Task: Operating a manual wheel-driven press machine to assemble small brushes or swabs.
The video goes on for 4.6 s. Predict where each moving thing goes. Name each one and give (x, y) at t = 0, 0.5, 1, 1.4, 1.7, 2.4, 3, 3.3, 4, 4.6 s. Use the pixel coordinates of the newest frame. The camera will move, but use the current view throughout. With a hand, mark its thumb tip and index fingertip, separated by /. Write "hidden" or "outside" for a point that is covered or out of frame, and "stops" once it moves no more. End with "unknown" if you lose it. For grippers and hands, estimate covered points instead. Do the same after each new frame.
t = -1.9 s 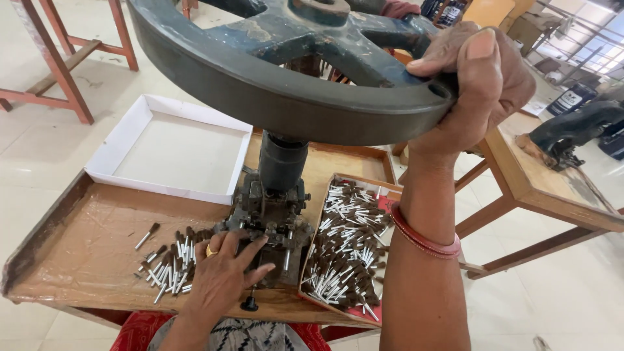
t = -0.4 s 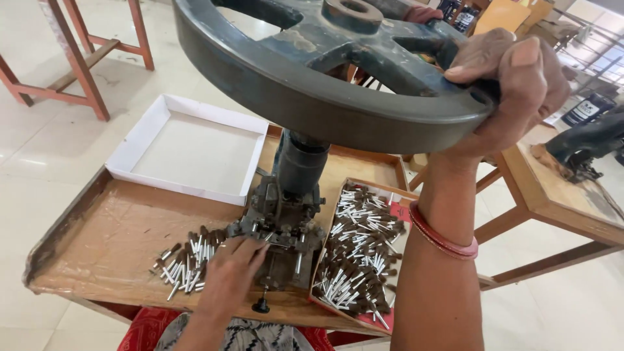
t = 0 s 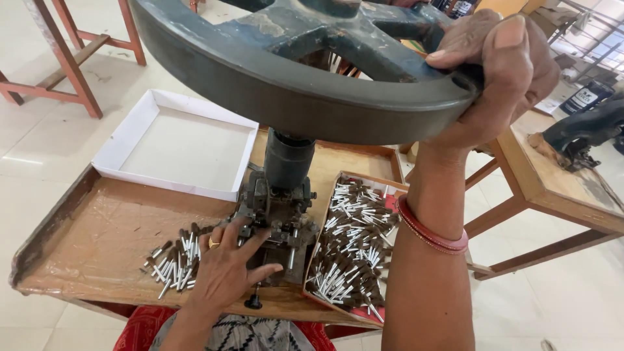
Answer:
large blue-grey press flywheel: (320, 29) (307, 37) (287, 23) (307, 45) (309, 38) (306, 38) (306, 34) (307, 24) (318, 30) (318, 24)
small metal-stemmed brown brush: hidden hidden hidden hidden hidden hidden hidden (129, 262) (267, 229) (268, 230)
left hand: (278, 269)/(263, 232) (270, 256)/(265, 240) (292, 262)/(305, 242) (171, 266)/(163, 265) (170, 273)/(141, 278) (149, 266)/(139, 266) (135, 263)/(129, 259) (130, 266)/(125, 263) (266, 236)/(261, 231) (274, 267)/(264, 235)
right hand: (505, 61)/(472, 47) (248, 49)/(267, 95) (481, 46)/(428, 79) (452, 72)/(412, 103) (447, 74)/(406, 99) (451, 73)/(399, 101) (440, 70)/(396, 90) (454, 64)/(403, 81) (511, 42)/(452, 64) (506, 42)/(446, 75)

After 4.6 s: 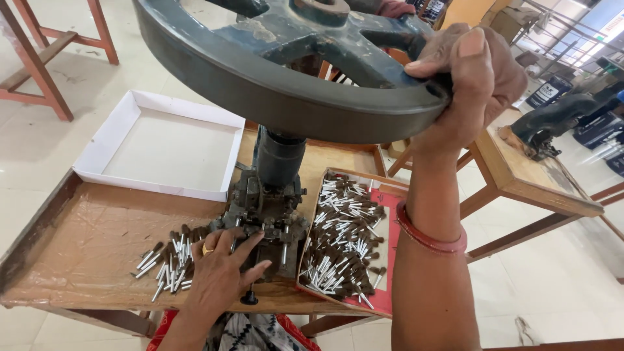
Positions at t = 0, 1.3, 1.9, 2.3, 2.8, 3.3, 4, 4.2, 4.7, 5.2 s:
large blue-grey press flywheel: (310, 31) (317, 33) (300, 33) (309, 38) (293, 43) (321, 46) (307, 42) (305, 39) (302, 36) (286, 36)
small metal-stemmed brown brush: hidden (146, 264) (255, 233) (262, 235) hidden hidden hidden hidden hidden hidden
small metal-stemmed brown brush: hidden hidden hidden hidden hidden hidden (256, 239) (261, 236) (257, 231) (269, 235)
left hand: (269, 267)/(258, 236) (139, 267)/(139, 267) (255, 242)/(248, 239) (273, 270)/(259, 234) (267, 254)/(258, 243) (284, 267)/(279, 258) (253, 246)/(246, 245) (271, 247)/(253, 233) (263, 260)/(252, 237) (265, 252)/(265, 242)
right hand: (485, 49)/(432, 80) (494, 50)/(448, 79) (476, 51)/(422, 77) (495, 55)/(438, 73) (207, 75)/(233, 94) (472, 61)/(429, 89) (483, 64)/(449, 69) (490, 52)/(436, 80) (471, 54)/(421, 91) (423, 78)/(383, 96)

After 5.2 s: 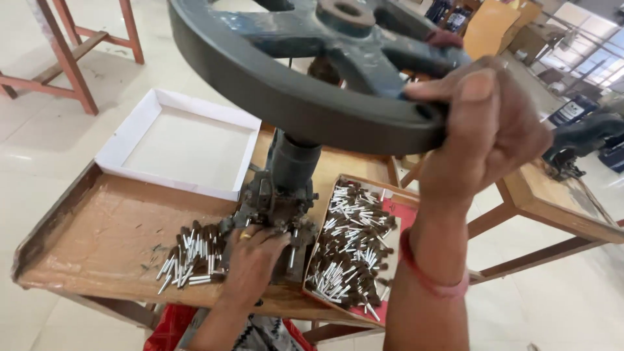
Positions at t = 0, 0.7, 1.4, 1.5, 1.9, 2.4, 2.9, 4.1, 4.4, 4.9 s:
large blue-grey press flywheel: (336, 41) (354, 45) (343, 47) (347, 43) (365, 50) (361, 50) (361, 50) (354, 51) (337, 53) (373, 49)
small metal-stemmed brown brush: hidden (176, 250) (285, 234) (286, 232) (287, 233) hidden hidden hidden hidden hidden
small metal-stemmed brown brush: hidden hidden hidden hidden hidden hidden (186, 257) (286, 234) hidden hidden
left hand: (287, 250)/(288, 241) (179, 262)/(173, 258) (291, 272)/(281, 235) (289, 272)/(280, 235) (289, 259)/(282, 238) (320, 259)/(332, 249) (181, 262)/(176, 263) (289, 265)/(283, 236) (289, 255)/(282, 241) (237, 263)/(223, 269)
right hand: (468, 84)/(424, 101) (511, 78)/(464, 85) (515, 72)/(460, 95) (520, 71)/(461, 97) (432, 78)/(403, 121) (541, 75)/(487, 100) (548, 69)/(493, 88) (443, 82)/(409, 112) (397, 94)/(376, 113) (519, 75)/(495, 81)

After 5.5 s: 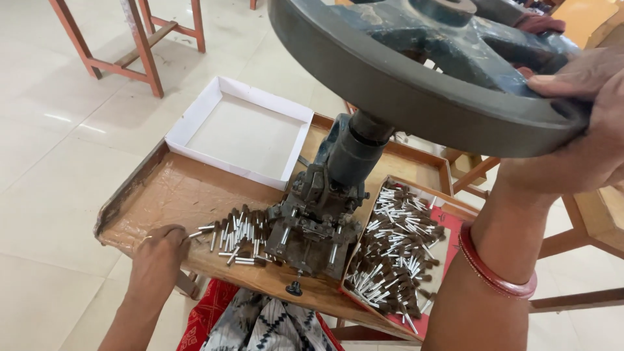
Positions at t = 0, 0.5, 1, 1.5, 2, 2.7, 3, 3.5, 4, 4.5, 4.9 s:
large blue-grey press flywheel: (431, 37) (421, 48) (430, 33) (419, 43) (424, 39) (420, 43) (409, 46) (441, 58) (407, 48) (419, 44) (414, 47)
small metal-stemmed brown brush: (192, 236) (311, 233) (317, 229) hidden hidden hidden hidden hidden hidden hidden hidden
small metal-stemmed brown brush: (209, 227) (209, 227) (209, 227) (209, 227) (209, 227) (313, 230) (317, 229) hidden hidden hidden hidden
small metal-stemmed brown brush: hidden hidden hidden hidden hidden hidden hidden hidden hidden (216, 232) (310, 232)
left hand: (187, 243)/(183, 240) (310, 242)/(305, 238) (316, 266)/(314, 230) (315, 248)/(308, 237) (287, 246)/(288, 239) (310, 237)/(304, 233) (321, 271)/(311, 228) (318, 257)/(313, 240) (345, 272)/(339, 264) (220, 244)/(213, 236) (311, 242)/(304, 235)
right hand: (577, 110)/(587, 96) (611, 100)/(552, 101) outside/(548, 100) (432, 85)/(415, 108) (600, 80)/(556, 93) outside/(577, 81) outside/(555, 86) (371, 78)/(378, 114) (579, 75)/(517, 107) (611, 82)/(554, 96) outside/(546, 107)

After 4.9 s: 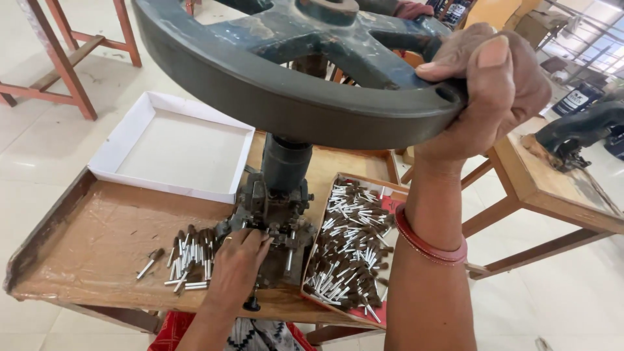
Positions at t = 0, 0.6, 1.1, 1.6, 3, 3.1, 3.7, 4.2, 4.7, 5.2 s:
large blue-grey press flywheel: (314, 34) (314, 30) (296, 32) (323, 32) (314, 27) (318, 27) (323, 33) (314, 28) (328, 28) (320, 34)
small metal-stemmed brown brush: (150, 263) (150, 263) (150, 263) (150, 263) (262, 237) (266, 232) (270, 233) hidden hidden hidden
small metal-stemmed brown brush: hidden hidden hidden hidden hidden hidden hidden hidden (162, 262) (218, 247)
left hand: (268, 243)/(260, 237) (274, 269)/(266, 234) (273, 250)/(263, 242) (316, 278)/(322, 262) (256, 247)/(253, 241) (267, 242)/(260, 238) (275, 266)/(266, 237) (287, 257)/(302, 241) (165, 270)/(153, 269) (214, 254)/(210, 247)
right hand: (503, 51)/(444, 83) (508, 44)/(447, 77) (283, 77)/(285, 92) (499, 55)/(439, 82) (511, 45)/(455, 75) (508, 44)/(447, 76) (443, 65)/(405, 105) (501, 57)/(440, 83) (469, 62)/(441, 78) (498, 68)/(447, 75)

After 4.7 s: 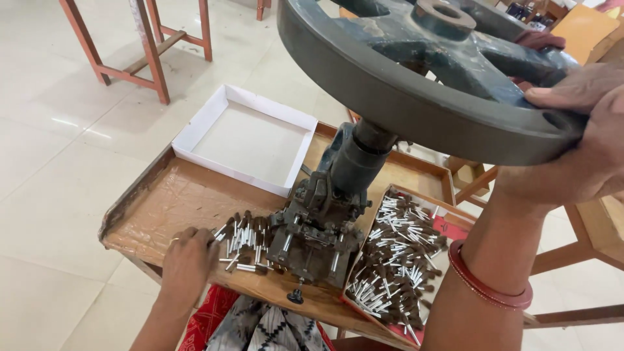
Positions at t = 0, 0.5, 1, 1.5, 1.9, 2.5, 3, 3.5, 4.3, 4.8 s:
large blue-grey press flywheel: (432, 44) (426, 49) (424, 52) (449, 49) (426, 50) (431, 46) (420, 48) (424, 47) stops
small metal-stemmed brown brush: (216, 237) (267, 233) (319, 233) (318, 233) hidden hidden hidden hidden hidden hidden
small metal-stemmed brown brush: hidden (215, 233) (215, 233) (215, 233) (215, 233) (217, 230) (314, 231) (315, 232) hidden hidden
left hand: (218, 244)/(208, 241) (263, 239)/(260, 232) (323, 268)/(316, 228) (319, 252)/(315, 237) (356, 266)/(363, 254) (211, 242)/(207, 239) (313, 239)/(306, 235) (313, 270)/(312, 234) (356, 268)/(364, 261) (314, 246)/(336, 228)
right hand: (586, 92)/(544, 106) (623, 102)/(554, 103) outside/(562, 104) (368, 67)/(384, 99) (616, 83)/(545, 110) outside/(582, 102) outside/(547, 106) outside/(549, 113) outside/(567, 109) outside/(553, 111)

